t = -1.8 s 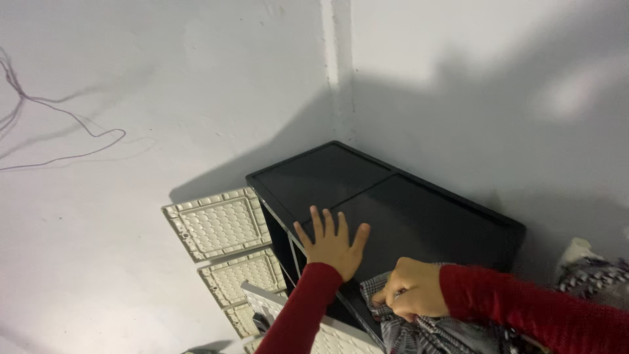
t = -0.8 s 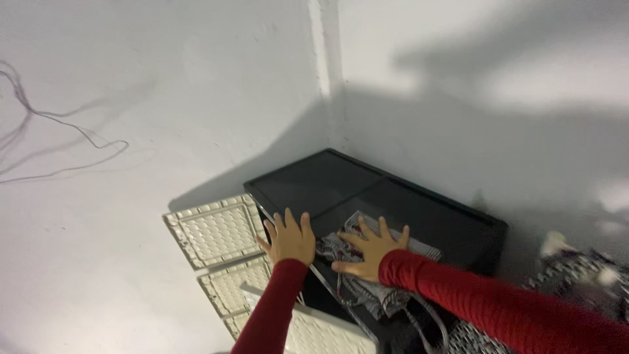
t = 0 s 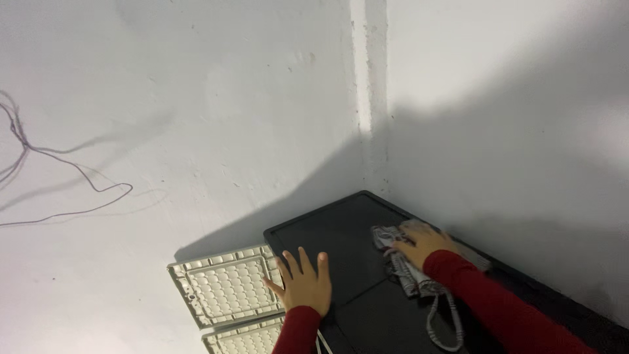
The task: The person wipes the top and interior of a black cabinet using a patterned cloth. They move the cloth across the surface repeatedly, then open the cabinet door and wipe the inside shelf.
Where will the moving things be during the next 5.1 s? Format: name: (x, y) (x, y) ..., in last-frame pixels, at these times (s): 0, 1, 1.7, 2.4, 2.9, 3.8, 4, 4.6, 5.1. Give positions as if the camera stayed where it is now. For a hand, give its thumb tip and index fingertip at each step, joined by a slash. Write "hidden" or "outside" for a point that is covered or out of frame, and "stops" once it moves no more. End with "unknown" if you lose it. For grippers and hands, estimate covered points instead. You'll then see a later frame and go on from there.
grey patterned cloth: (421, 264) (425, 261) (428, 260) (395, 228) (428, 252) (420, 246) (402, 229) (325, 253) (362, 214)
left hand: (324, 256)/(298, 251) (340, 248)/(307, 238) (348, 239)/(322, 225) (351, 239)/(328, 226) (351, 241)/(326, 226) (324, 226)/(300, 215) (321, 225)/(295, 220) (298, 212)/(279, 211) (288, 217)/(275, 219)
right hand: (395, 253)/(399, 232) (405, 247)/(426, 229) (410, 243)/(424, 226) (390, 216)/(386, 202) (429, 241)/(421, 227) (419, 235)/(407, 220) (398, 219)/(390, 207) (300, 240)/(292, 233) (361, 197)/(362, 185)

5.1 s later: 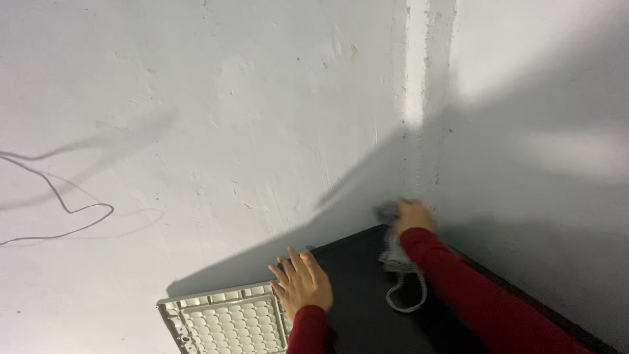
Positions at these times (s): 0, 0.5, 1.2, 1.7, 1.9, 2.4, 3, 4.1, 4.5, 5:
grey patterned cloth: (398, 246) (364, 254) (353, 270) (396, 246) (407, 240) (471, 261) (445, 240) (416, 243) (410, 235) (407, 230)
left hand: (306, 253)/(287, 251) (317, 250)/(291, 252) (326, 253)/(292, 245) (357, 263)/(318, 244) (359, 262)/(323, 243) (358, 258)/(325, 242) (368, 270)/(338, 244) (356, 264)/(323, 247) (350, 257)/(323, 243) (346, 251)/(324, 237)
right hand: (397, 224)/(398, 208) (351, 253)/(355, 237) (322, 282)/(318, 246) (384, 238)/(386, 218) (395, 229)/(397, 215) (455, 248)/(456, 234) (434, 239)/(431, 227) (399, 239)/(407, 222) (400, 230)/(414, 216) (399, 225)/(407, 211)

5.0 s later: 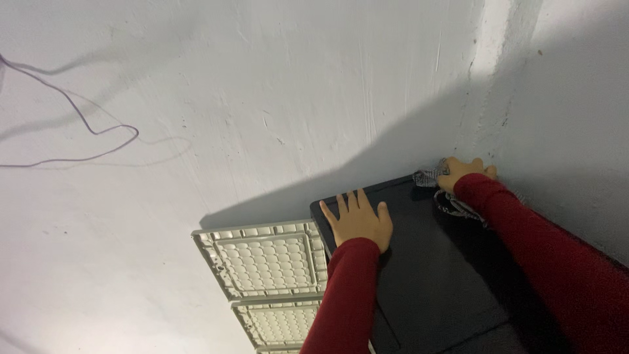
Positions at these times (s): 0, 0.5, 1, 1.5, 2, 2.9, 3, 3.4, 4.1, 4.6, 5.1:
grey patterned cloth: (448, 191) (428, 198) (428, 204) (442, 198) (388, 208) (420, 194) (433, 191) (476, 196) (482, 205) (507, 243) (615, 305)
left hand: (380, 205)/(356, 190) (375, 205)/(352, 194) (362, 208)/(341, 198) (328, 192)/(314, 193) (337, 189)/(321, 179) (383, 214)/(341, 195) (381, 215)/(342, 195) (384, 218)/(344, 197) (410, 243)/(379, 219) (416, 241)/(391, 226) (482, 271)/(453, 251)
right hand: (440, 184)/(451, 171) (406, 195)/(418, 175) (404, 201)/(408, 182) (411, 194)/(423, 175) (352, 216)/(351, 199) (392, 193)/(395, 177) (407, 189)/(411, 174) (449, 189)/(461, 182) (454, 193)/(457, 184) (494, 221)/(508, 216) (560, 274)/(594, 278)

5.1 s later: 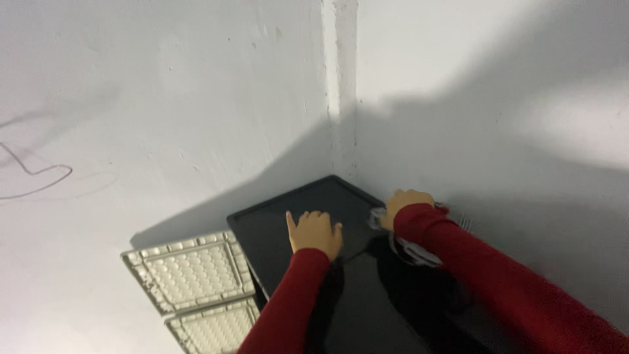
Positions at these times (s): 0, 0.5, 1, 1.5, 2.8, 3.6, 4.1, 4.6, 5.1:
grey patterned cloth: (413, 232) (377, 276) (387, 270) (453, 247) (379, 268) (321, 291) (300, 255) (277, 227) (301, 248)
left hand: (339, 223)/(326, 217) (315, 261)/(308, 259) (300, 266)/(301, 252) (318, 269)/(303, 258) (278, 272)/(274, 261) (253, 273)/(260, 259) (245, 259)/(248, 247) (255, 251)/(242, 247) (251, 298)/(235, 269)
right hand: (386, 221)/(404, 220) (348, 291)/(348, 269) (358, 286)/(362, 264) (421, 246)/(433, 235) (342, 277)/(344, 251) (275, 311)/(275, 289) (257, 265)/(266, 251) (246, 232)/(250, 217) (276, 257)/(273, 242)

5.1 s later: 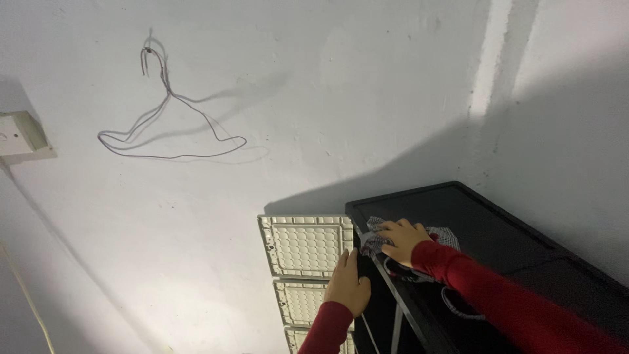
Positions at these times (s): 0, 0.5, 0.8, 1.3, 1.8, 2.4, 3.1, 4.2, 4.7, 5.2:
grey patterned cloth: (411, 248) (435, 280) (416, 256) (390, 219) (388, 221) (395, 224) (403, 233) (397, 232) (412, 260) (440, 294)
left hand: (365, 279)/(351, 249) (384, 293)/(363, 256) (371, 269)/(356, 242) (376, 255)/(349, 222) (378, 259)/(348, 219) (383, 258)/(345, 222) (383, 262)/(344, 225) (386, 263)/(356, 228) (392, 285)/(355, 225) (386, 300)/(372, 242)
right hand: (385, 249)/(381, 235) (414, 289)/(401, 268) (389, 258)/(388, 244) (364, 219)/(365, 204) (362, 217)/(360, 203) (368, 219)/(362, 203) (368, 226)/(368, 209) (368, 220)/(378, 212) (384, 236)/(385, 245) (415, 259)/(424, 268)

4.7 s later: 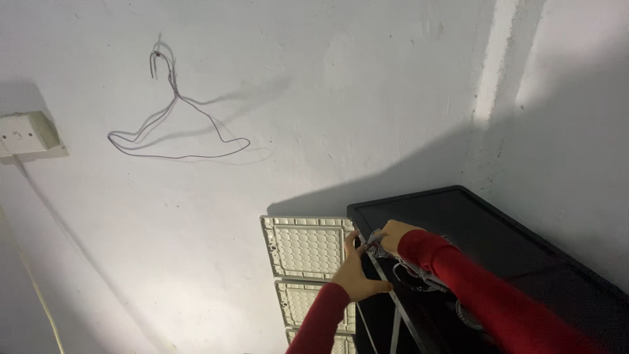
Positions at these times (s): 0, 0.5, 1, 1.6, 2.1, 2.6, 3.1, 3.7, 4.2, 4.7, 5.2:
grey patterned cloth: (411, 264) (438, 299) (451, 300) (448, 306) (467, 340) (463, 353) outside (464, 333) (413, 320) (391, 278) (426, 332)
left hand: (390, 289)/(354, 229) (384, 304)/(371, 246) (369, 300)/(369, 250) (372, 293)/(381, 252) (393, 295)/(392, 266) (397, 297)/(397, 275) (404, 299)/(395, 274) (379, 306)/(370, 288) (363, 340)/(346, 309) outside/(341, 345) outside
right hand: (384, 240)/(385, 248) (413, 263)/(422, 272) (411, 256)/(419, 265) (422, 258)/(430, 269) (425, 295)/(440, 305) (425, 309)/(435, 319) (432, 333)/(429, 297) (439, 307)/(437, 289) (385, 326)/(380, 302) (367, 282)/(366, 263) (396, 335)/(396, 316)

